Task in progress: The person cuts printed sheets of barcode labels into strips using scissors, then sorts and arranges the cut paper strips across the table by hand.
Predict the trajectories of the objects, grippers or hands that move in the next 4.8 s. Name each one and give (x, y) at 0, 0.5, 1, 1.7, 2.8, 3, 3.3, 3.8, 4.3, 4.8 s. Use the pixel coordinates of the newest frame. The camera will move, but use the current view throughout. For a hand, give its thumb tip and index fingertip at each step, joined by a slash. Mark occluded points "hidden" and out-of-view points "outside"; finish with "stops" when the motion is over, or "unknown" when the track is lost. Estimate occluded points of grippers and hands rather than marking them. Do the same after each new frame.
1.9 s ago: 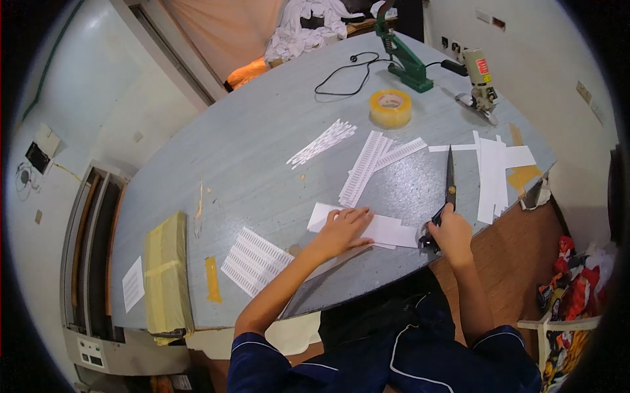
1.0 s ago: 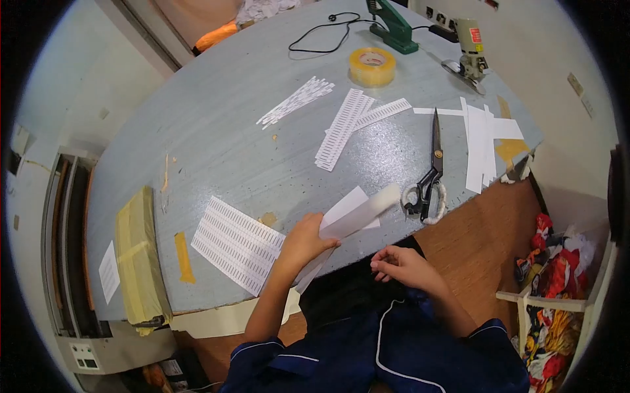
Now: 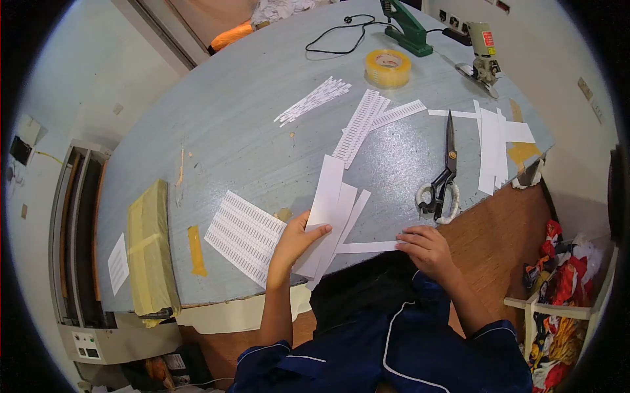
bunch of wide blank white paper strips: (327, 220) (366, 219) (289, 219) (307, 225) (348, 230) (342, 221) (349, 220) (338, 214) (352, 224) (353, 223)
narrow blank white paper strip: (369, 247) (356, 255) (343, 263) (381, 240) (343, 227) hidden hidden hidden hidden hidden
left hand: (332, 227)/(326, 217) (361, 240)/(362, 233) (288, 228)/(288, 216) (307, 234)/(306, 221) (346, 237)/(353, 229) (340, 235)/(347, 227) (348, 234)/(353, 227) (342, 231)/(345, 222) (357, 239)/(357, 227) (359, 238)/(361, 230)
right hand: (406, 249)/(399, 244) (388, 227)/(383, 213) (364, 267)/(355, 252) (389, 241)/(385, 242) (363, 212)/(352, 199) (372, 211)/(360, 203) (367, 226)/(361, 224) (395, 203)/(395, 199) (366, 227)/(367, 224) (364, 234)/(369, 218)

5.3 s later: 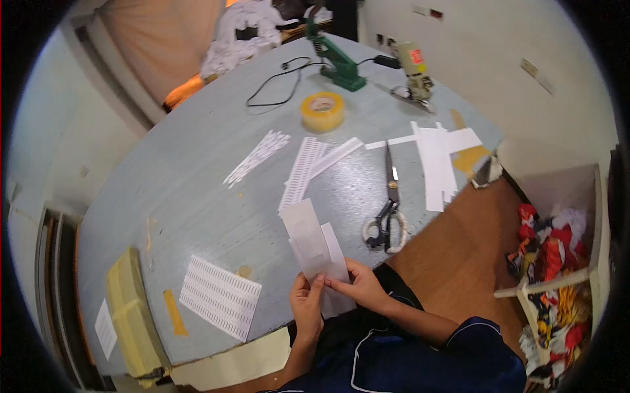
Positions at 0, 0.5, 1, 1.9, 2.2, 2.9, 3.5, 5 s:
large black tailor scissors: (393, 196) (393, 196) (393, 196) (393, 196) (393, 196) (393, 196) (390, 197) (394, 243)
printed barcode label sheet: (220, 297) (220, 297) (220, 297) (220, 297) (220, 297) (220, 297) (220, 297) (254, 280)
bunch of wide blank white paper strips: (318, 255) (437, 172) (434, 167) (434, 162) stops
thin white paper offcut: (396, 141) (396, 141) (396, 141) (385, 126) (435, 107) (441, 154) hidden hidden
left hand: (321, 276)/(318, 265) (340, 288)/(331, 270) (350, 294)/(346, 281) (344, 297)/(343, 288) (347, 299)/(347, 290) (346, 294)/(350, 284) (203, 312)/(187, 319) (227, 281)/(215, 276)
right hand: (329, 281)/(327, 268) (431, 169)/(434, 157) (422, 149)/(427, 138) (389, 129)/(392, 127) (434, 121)/(435, 113) (434, 157)/(439, 151) (375, 232)/(376, 216) (414, 277)/(406, 275)

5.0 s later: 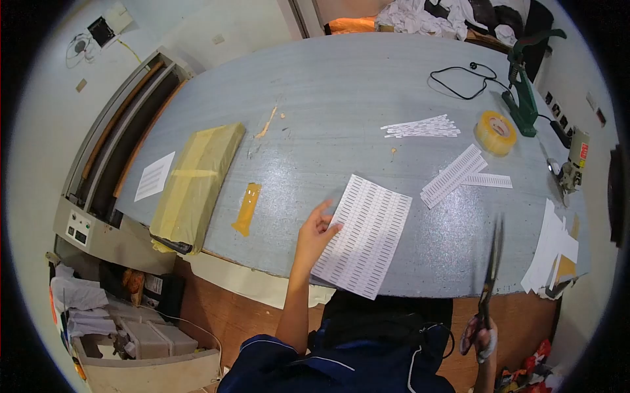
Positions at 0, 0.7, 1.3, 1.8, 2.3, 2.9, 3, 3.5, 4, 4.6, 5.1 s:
large black tailor scissors: (487, 290) (442, 318) (437, 307) (429, 308) (428, 302) (425, 300) (426, 300) (450, 310) (443, 301) stops
printed barcode label sheet: (363, 236) (364, 200) (364, 208) (364, 205) (363, 205) (362, 202) (362, 202) (383, 207) (381, 201) (389, 213) (393, 221)
left hand: (336, 218)/(325, 205) (383, 254)/(379, 230) (392, 264)/(383, 234) (389, 257)/(384, 230) (389, 255)/(384, 228) (387, 245)/(385, 219) (386, 245)/(388, 220) (386, 259)/(400, 244) (400, 254)/(410, 240) (397, 267)/(407, 258) (399, 274)/(411, 265)
right hand: (481, 329)/(473, 321) (453, 354)/(442, 350) (476, 323)/(446, 346) (463, 334)/(434, 346) (471, 325)/(436, 343) (467, 325)/(431, 341) (468, 328)/(432, 343) (457, 342)/(453, 344) (445, 330)/(444, 335) (437, 335)/(442, 338) (431, 340)/(435, 337)

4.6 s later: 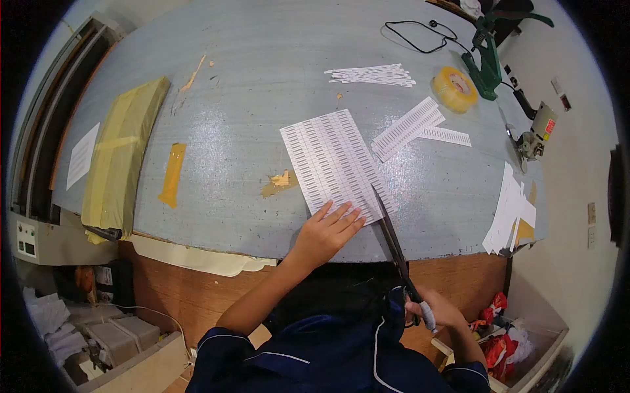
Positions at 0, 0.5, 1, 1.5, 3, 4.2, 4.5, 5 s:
printed barcode label sheet: (337, 167) (342, 176) (344, 176) (348, 176) (349, 174) (345, 175) (347, 176) (349, 178)
left hand: (350, 230)/(361, 219) (354, 238)/(367, 228) (356, 240)/(369, 229) (355, 237)/(366, 226) (367, 237)/(376, 224) (367, 237)/(379, 224) unknown
right hand: (404, 304)/(408, 305) (398, 309)/(400, 303) (394, 305)/(400, 302) (394, 307)/(399, 302) (399, 302)/(397, 303) (395, 301)/(400, 309) (393, 301)/(399, 310) (391, 299)/(394, 309)

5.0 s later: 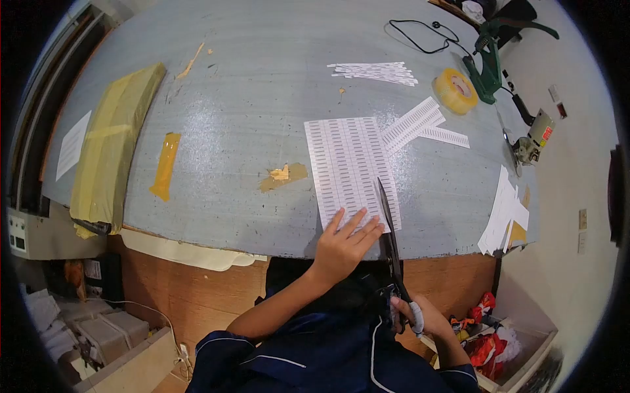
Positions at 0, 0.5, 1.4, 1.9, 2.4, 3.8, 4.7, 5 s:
large black tailor scissors: (395, 261) (392, 250) (390, 249) (393, 240) (393, 240) (396, 231) stops
printed barcode label sheet: (352, 175) (352, 179) (354, 179) (361, 191) (362, 192) (360, 200) (356, 205) (351, 200)
left hand: (371, 238)/(380, 226) (372, 247)/(382, 233) (370, 244)/(380, 231) (380, 259)/(390, 246) (381, 260)/(392, 247) (381, 271)/(390, 260) (379, 274)/(390, 262) (367, 263)/(380, 251)
right hand: (391, 298)/(393, 307) (386, 289)/(389, 293) (389, 288)/(391, 294) (393, 276)/(390, 282) (394, 277)/(394, 280) (396, 273)/(394, 275) (398, 263)/(397, 271) (395, 267)/(396, 274)

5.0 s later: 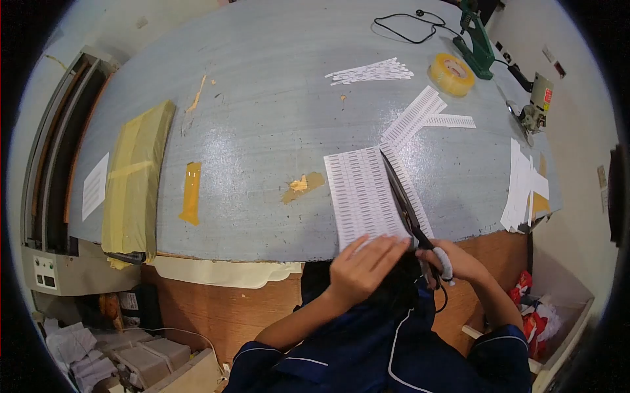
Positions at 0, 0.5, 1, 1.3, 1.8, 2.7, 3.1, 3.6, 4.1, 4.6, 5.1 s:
large black tailor scissors: (413, 224) (438, 239) (425, 264) (420, 264) (410, 251) (409, 246) (408, 246) (408, 246) (407, 246) (409, 246) (408, 241)
printed barcode label sheet: (364, 196) (342, 183) (330, 182) (336, 168) (348, 174) (348, 173) (349, 174) (348, 175) (350, 177) (352, 178) (354, 180)
left hand: (388, 253)/(398, 240) (362, 247)/(361, 217) (344, 240)/(356, 216) (365, 221)/(377, 201) (368, 236)/(379, 225) stops
right hand: (419, 255)/(422, 263) (437, 282)/(439, 284) (438, 316)/(433, 304) (436, 308)/(434, 306) (426, 292)/(421, 292) (421, 289)/(418, 283) (421, 288)/(417, 283) (419, 284)/(422, 288) (416, 285)/(422, 291) (415, 285)/(426, 290) (415, 283)/(422, 286)

